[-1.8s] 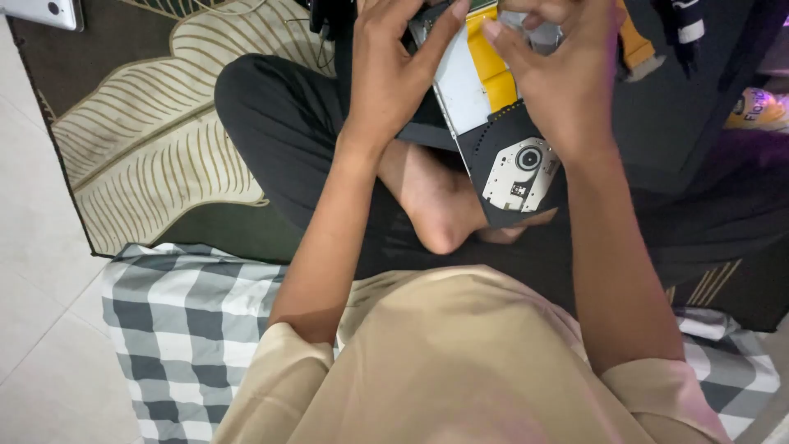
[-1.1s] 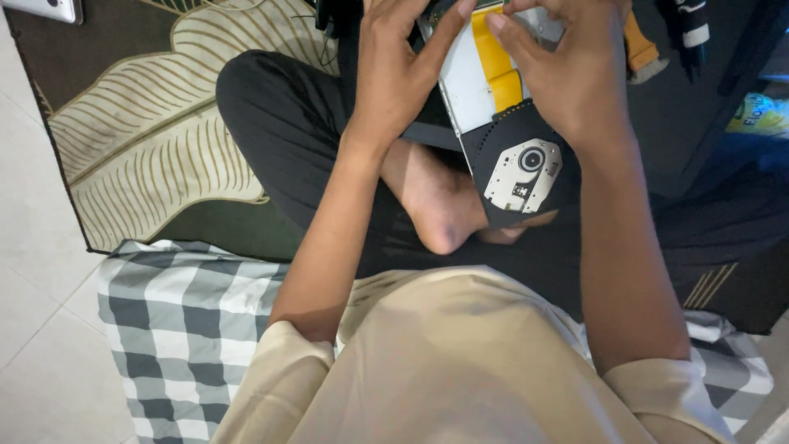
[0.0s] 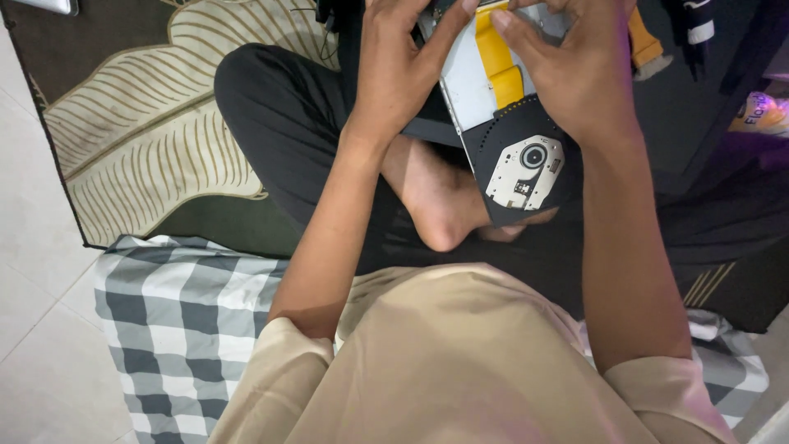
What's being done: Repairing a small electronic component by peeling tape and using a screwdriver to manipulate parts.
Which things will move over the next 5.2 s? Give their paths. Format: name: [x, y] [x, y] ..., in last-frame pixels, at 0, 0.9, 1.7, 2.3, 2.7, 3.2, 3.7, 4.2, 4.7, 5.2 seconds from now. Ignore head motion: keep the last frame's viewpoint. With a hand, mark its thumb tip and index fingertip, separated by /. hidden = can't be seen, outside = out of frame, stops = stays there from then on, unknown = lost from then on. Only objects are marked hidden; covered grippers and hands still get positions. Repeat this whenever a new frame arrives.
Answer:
right hand: [502, 20]/outside [506, 19]/[525, 7] [502, 23]/outside [508, 14]/outside [507, 17]/outside [506, 16]/outside [510, 17]/outside [498, 24]/outside [495, 26]/[528, 13] [491, 27]/outside

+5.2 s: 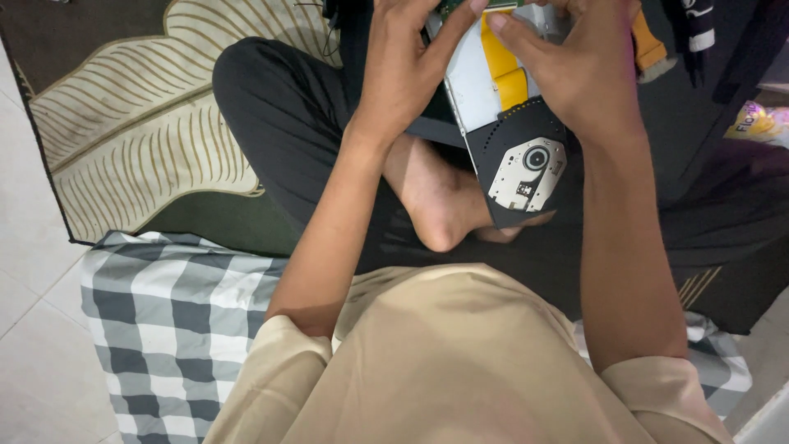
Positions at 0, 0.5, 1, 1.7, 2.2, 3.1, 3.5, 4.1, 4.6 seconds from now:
right hand: [498, 25]/outside [500, 24]/[535, 3] [501, 24]/[535, 13] [499, 27]/[536, 9] [497, 21]/[523, 9] [496, 31]/[530, 5] [496, 28]/[517, 13] [497, 28]/[521, 11] [500, 26]/[531, 8]

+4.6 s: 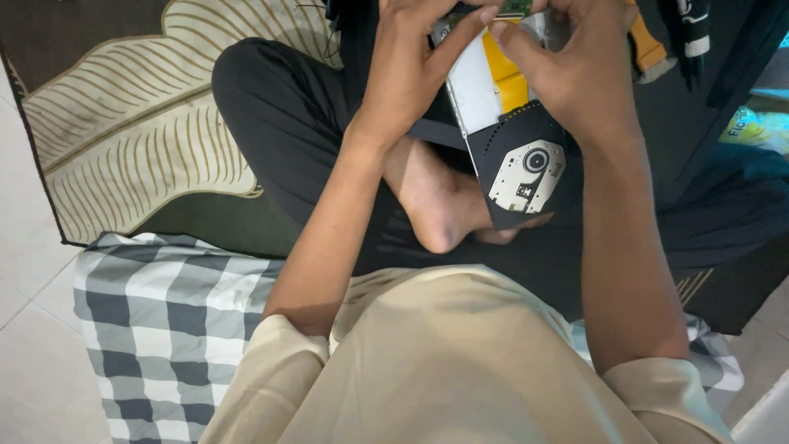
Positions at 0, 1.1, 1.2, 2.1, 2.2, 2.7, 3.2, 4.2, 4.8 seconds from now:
small green circuit board: [473, 7] [463, 9] [460, 7] [456, 7] [453, 6] [447, 5] [448, 0] outside outside
left hand: [488, 22]/outside [486, 16]/outside [481, 15]/outside [476, 11]/outside [474, 11]/outside [470, 6]/outside [452, 10]/outside [472, 32]/outside [479, 35]/outside
right hand: [504, 31]/[535, 14] [514, 4]/[519, 7] [511, 9]/[523, 0] [510, 18]/[521, 10] [509, 20]/[518, 11] [511, 17]/[518, 5] [512, 17]/[518, 8] [484, 23]/outside [498, 22]/[494, 6]

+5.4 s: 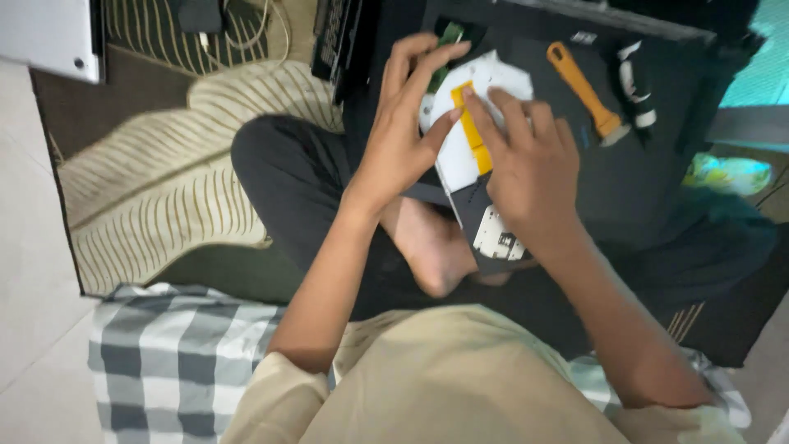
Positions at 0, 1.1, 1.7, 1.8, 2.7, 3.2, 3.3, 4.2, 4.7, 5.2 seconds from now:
optical drive with yellow ribbon cable: [486, 165] [496, 161] [494, 167] [491, 160] [494, 174] [494, 177] stops
small green circuit board: [449, 44] [451, 30] [454, 52] [452, 48] [432, 70] [442, 83] [447, 84] [458, 89] [453, 83] [454, 80]
left hand: [454, 116]/[466, 50] [476, 107]/[471, 27] [468, 122]/[470, 57] [467, 118]/[468, 54] [435, 103]/[442, 88] [462, 123]/[461, 101] [465, 124]/[460, 109] [468, 114]/[462, 108] [469, 115]/[461, 105] [459, 114]/[456, 107]
right hand: [499, 149]/[469, 88] [491, 109]/[471, 105] [506, 141]/[467, 101] [504, 138]/[470, 97] [492, 107]/[486, 97] [485, 98]/[489, 97] [486, 95]/[490, 98] [488, 98]/[490, 100] [493, 95]/[488, 89] [502, 88]/[492, 90]

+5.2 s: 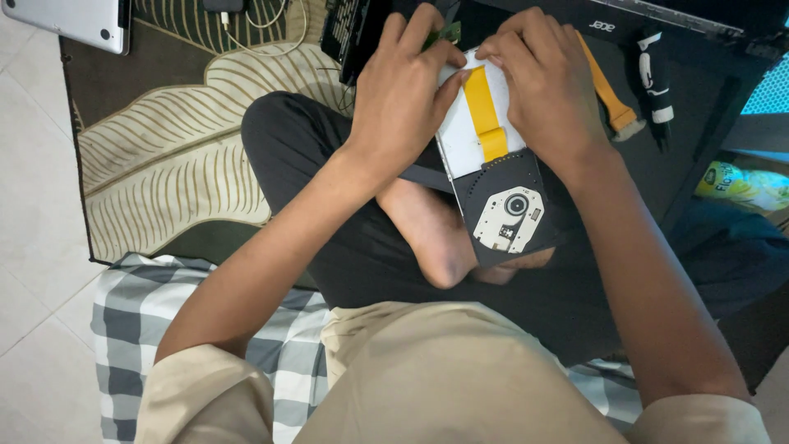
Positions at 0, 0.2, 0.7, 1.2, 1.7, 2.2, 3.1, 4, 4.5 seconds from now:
small green circuit board: [449, 33] [454, 37] [455, 37] [449, 38] [448, 37] [446, 38] [415, 24] stops
left hand: [453, 74]/[449, 65] [458, 76]/[455, 72] [460, 70]/[450, 67] [459, 71]/[452, 64] [456, 71]/[450, 63] [455, 70]/[449, 63] [442, 65]/[441, 39] stops
right hand: [501, 46]/[489, 49] [500, 48]/[489, 52] [489, 68]/[482, 63] [479, 58]/[480, 56] [485, 50]/[479, 47] [481, 48]/[485, 49] [500, 52]/[486, 45] [480, 75]/[480, 70] [498, 84]/[502, 74]

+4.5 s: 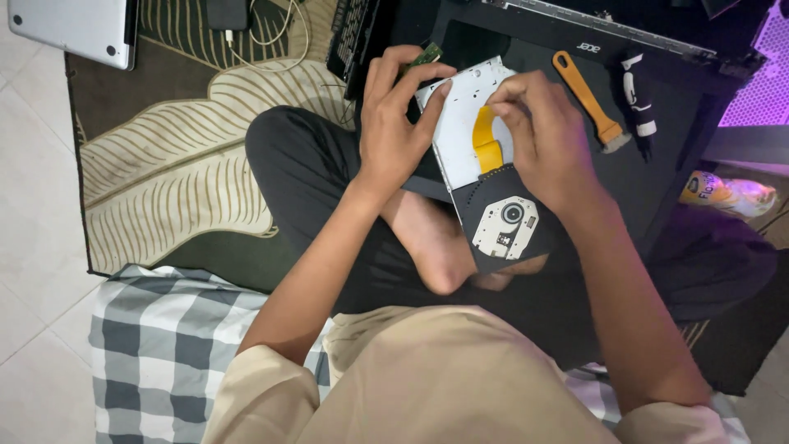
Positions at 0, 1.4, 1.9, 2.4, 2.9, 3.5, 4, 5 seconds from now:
optical drive with yellow ribbon cable: [488, 165] [501, 164] [483, 135] [484, 149] [485, 155] [493, 160] [496, 161] [494, 172]
small green circuit board: [425, 57] [479, 148] [550, 263] [566, 306] [564, 293] [447, 109] [462, 83] [469, 93]
left hand: [446, 88]/[449, 72] [479, 144]/[485, 81] [539, 267]/[583, 210] [544, 296]/[606, 250] [540, 292]/[595, 241] [450, 122]/[441, 82] [462, 93]/[460, 66] [462, 99]/[457, 84]
right hand: [498, 108]/[502, 100] [482, 154]/[486, 103] [487, 118]/[485, 102] [484, 117]/[484, 105] [483, 117]/[483, 106] [485, 123]/[486, 112] [490, 117]/[487, 102] [489, 106]/[485, 103]

